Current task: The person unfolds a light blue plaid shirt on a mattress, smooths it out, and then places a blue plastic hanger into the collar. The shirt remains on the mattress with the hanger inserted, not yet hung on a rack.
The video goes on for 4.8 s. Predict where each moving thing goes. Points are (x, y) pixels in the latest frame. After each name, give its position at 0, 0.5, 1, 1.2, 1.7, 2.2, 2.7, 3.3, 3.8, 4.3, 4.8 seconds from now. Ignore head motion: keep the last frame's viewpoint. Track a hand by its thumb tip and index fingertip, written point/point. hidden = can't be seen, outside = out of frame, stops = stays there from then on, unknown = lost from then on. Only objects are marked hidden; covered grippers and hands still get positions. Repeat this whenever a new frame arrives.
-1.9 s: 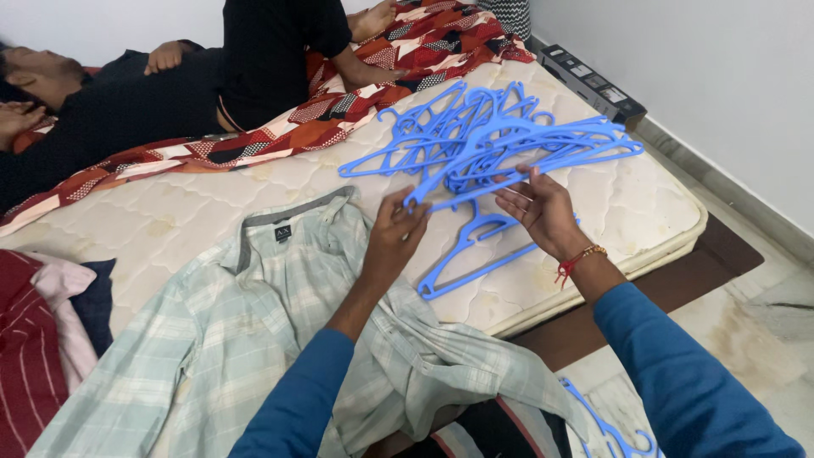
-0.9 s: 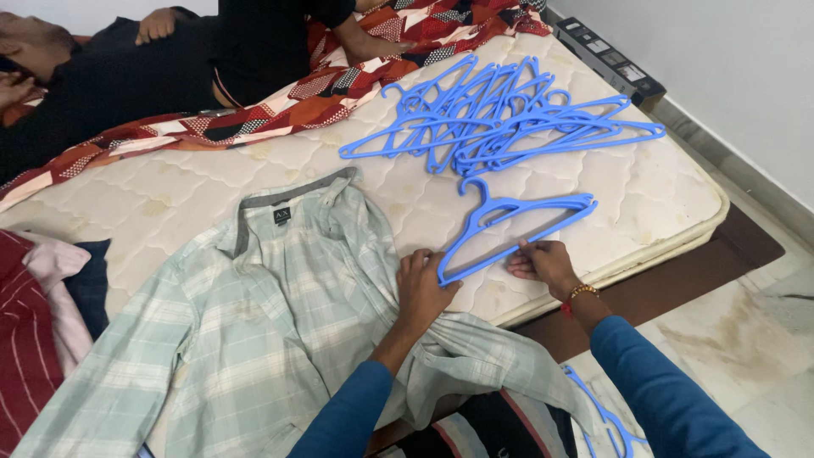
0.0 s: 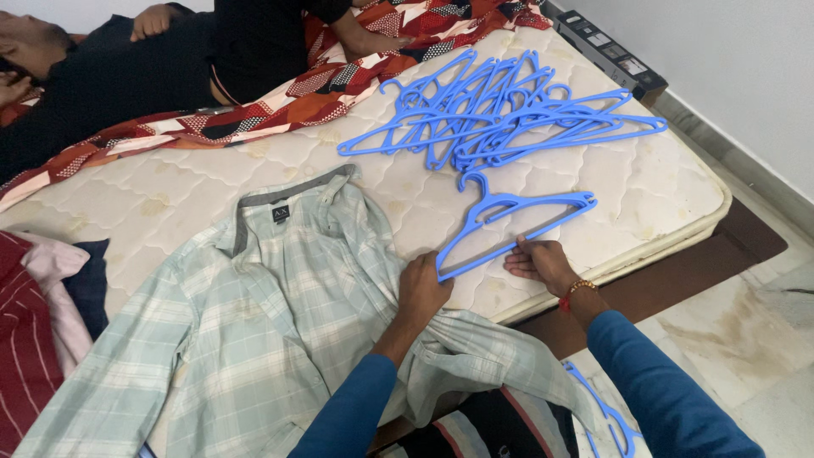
blue plastic hanger: (417, 131) (417, 131) (417, 131) (417, 131) (417, 131) (417, 131) (417, 131) (415, 134) (426, 131) (419, 94) (459, 172)
left hand: (449, 278)/(436, 253) (447, 278)/(434, 255) (444, 281)/(432, 260) (445, 279)/(433, 262) (446, 280)/(433, 262) (458, 268)/(424, 239) (405, 179)/(398, 156) (400, 169)/(401, 160) (399, 145)/(405, 142) (385, 137)/(388, 129) (436, 215)/(439, 205)
right hand: (521, 238)/(513, 252) (521, 239)/(513, 252) (524, 236)/(516, 251) (525, 235)/(517, 249) (527, 234)/(519, 249) (542, 223)/(526, 251) (546, 242)/(527, 268) (545, 252)/(527, 273) (543, 249)/(525, 270) (518, 244)/(508, 256) (478, 180)/(474, 178)

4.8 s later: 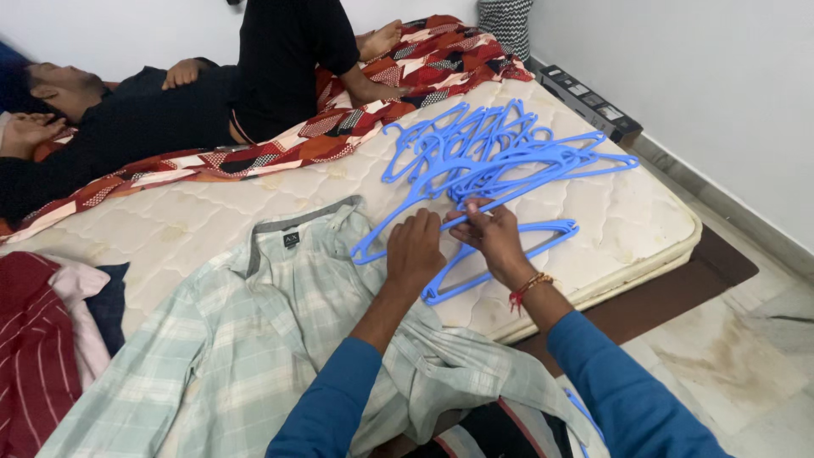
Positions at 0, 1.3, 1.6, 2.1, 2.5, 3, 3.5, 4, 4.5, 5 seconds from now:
blue plastic hanger: (452, 197) (509, 251) (508, 250) (508, 250) (507, 248) (508, 249) (504, 248) (496, 253) stops
left hand: (431, 238)/(434, 228) (465, 302)/(446, 264) (462, 302)/(443, 266) (460, 302)/(442, 272) (459, 302)/(442, 274) (455, 299)/(441, 272) (469, 292)/(432, 256) (455, 214)/(448, 203) (464, 195)/(464, 189) (462, 170)/(462, 169)
right hand: (471, 205)/(466, 204) (519, 265)/(525, 274) (518, 262)/(519, 272) (520, 262)/(517, 272) (519, 262)/(516, 270) (520, 262)/(516, 271) (541, 243)/(529, 269) (545, 257)/(541, 281) (591, 218)/(565, 218) (604, 194)/(546, 187)

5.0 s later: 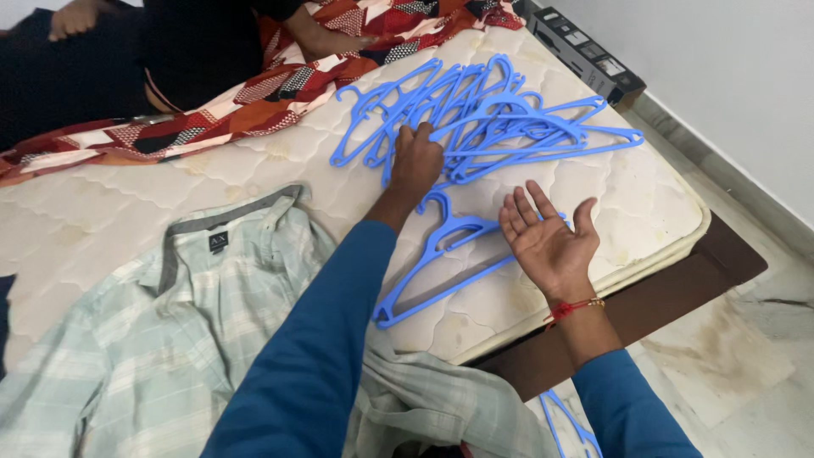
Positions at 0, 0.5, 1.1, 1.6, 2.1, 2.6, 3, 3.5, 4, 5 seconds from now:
blue plastic hanger: (506, 127) (489, 138) (485, 242) (471, 258) (469, 260) (469, 260) (470, 260) (465, 264) (469, 261) (484, 250)
left hand: (435, 157)/(435, 155) (408, 196)/(404, 184) (404, 314)/(400, 294) (411, 322)/(400, 293) (408, 315)/(391, 281) (404, 320)/(390, 285) (406, 320)/(386, 288) (401, 318)/(386, 290) (404, 317)/(384, 285) (413, 307)/(394, 269)
right hand: (598, 195)/(530, 183) (511, 213)/(522, 167) (531, 264)/(502, 250) (514, 273)/(488, 260) (508, 272)/(485, 259) (506, 272)/(485, 259) (504, 273)/(487, 253) (547, 227)/(547, 232) (525, 243)/(522, 243) (541, 238)/(535, 239)

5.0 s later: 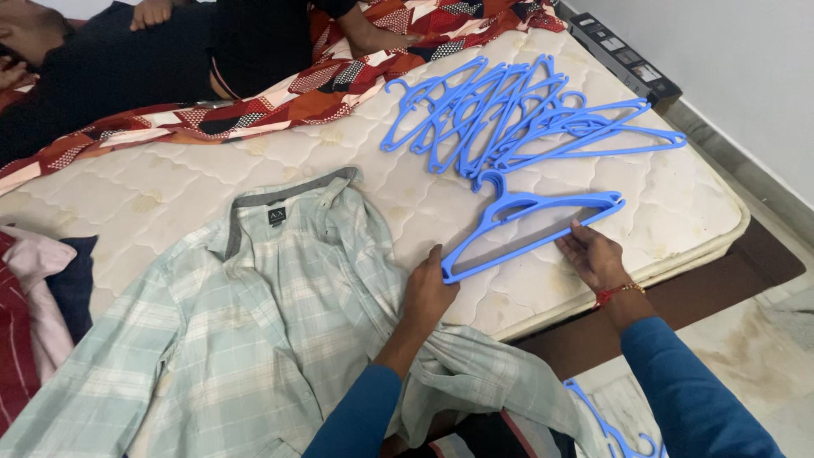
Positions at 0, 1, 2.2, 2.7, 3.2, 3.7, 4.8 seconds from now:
blue plastic hanger: (473, 116) (473, 116) (473, 116) (466, 117) (454, 109) (451, 117) (518, 220)
left hand: (452, 281)/(436, 244) (465, 277)/(453, 263) (447, 195)/(429, 162) (440, 182)/(435, 169) (427, 130)/(418, 122) (382, 198)/(384, 181) (453, 284)/(459, 264)
right hand: (578, 225)/(572, 226) (577, 221)/(570, 224) (556, 232)/(558, 220) (575, 253)/(574, 244) (569, 252)/(567, 246) (542, 238)/(542, 224) (548, 256)/(525, 239)

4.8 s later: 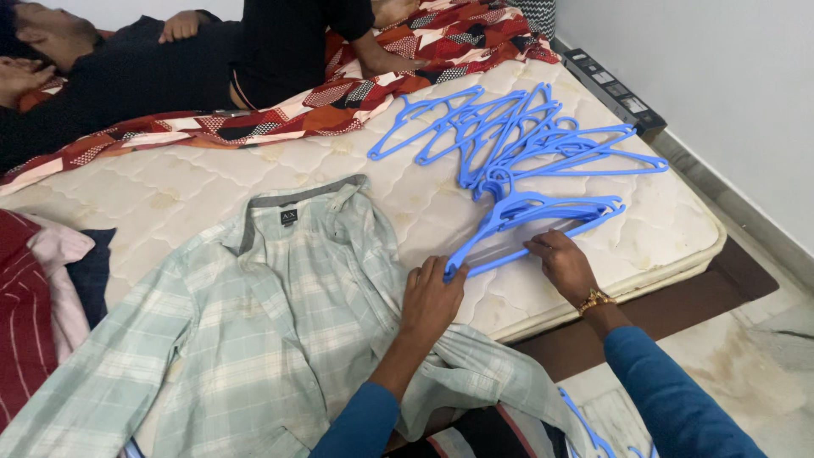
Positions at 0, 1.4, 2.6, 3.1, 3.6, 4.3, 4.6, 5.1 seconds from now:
blue plastic hanger: (562, 150) (562, 150) (562, 150) (562, 150) (562, 150) (562, 150) (570, 136) (578, 117)
left hand: (459, 285)/(465, 266) (457, 285)/(446, 262) (468, 293)/(437, 249) (464, 288)/(440, 246) (443, 255)/(422, 234) (429, 263)/(420, 231) stops
right hand: (550, 261)/(528, 245) (536, 259)/(518, 249) (526, 264)/(514, 239) (520, 263)/(511, 253) (525, 255)/(518, 241) (544, 184)/(532, 167) (547, 168)/(538, 164) (567, 119)/(563, 111)

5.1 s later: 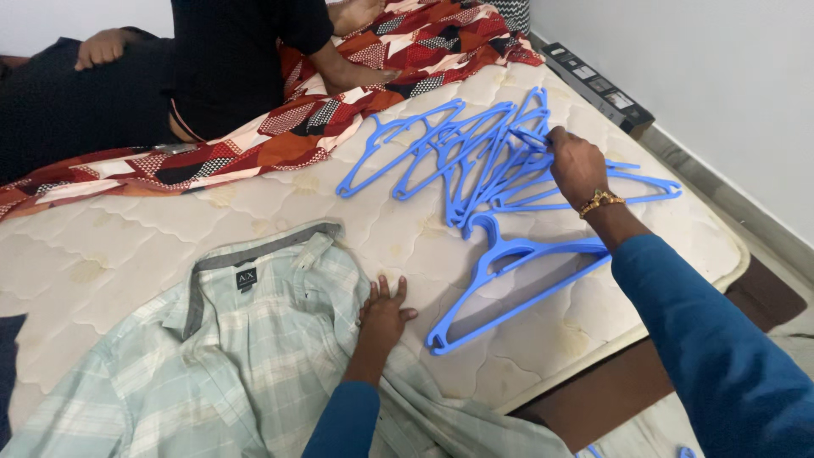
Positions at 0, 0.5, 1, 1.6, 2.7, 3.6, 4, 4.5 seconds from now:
blue plastic hanger: (570, 153) (607, 155) (570, 149) (400, 254) (308, 382) (292, 426) (271, 443) (324, 390)
blue plastic hanger: (521, 168) (532, 174) (522, 164) (425, 187) (305, 312) (305, 312) (305, 312) (315, 314)
left hand: (417, 314)/(405, 279) (392, 298)/(387, 285) (388, 295)/(388, 284) (359, 259)/(372, 247) (272, 374)/(263, 372) (253, 362)/(251, 355) outside/(298, 368) (307, 333)/(289, 299)
right hand: (556, 150)/(551, 141) (569, 185)/(566, 177) (544, 160)/(543, 154) (450, 214)/(437, 204) (374, 375)/(356, 349) (380, 415)/(360, 358) (370, 429)/(372, 369) (392, 426)/(399, 354)

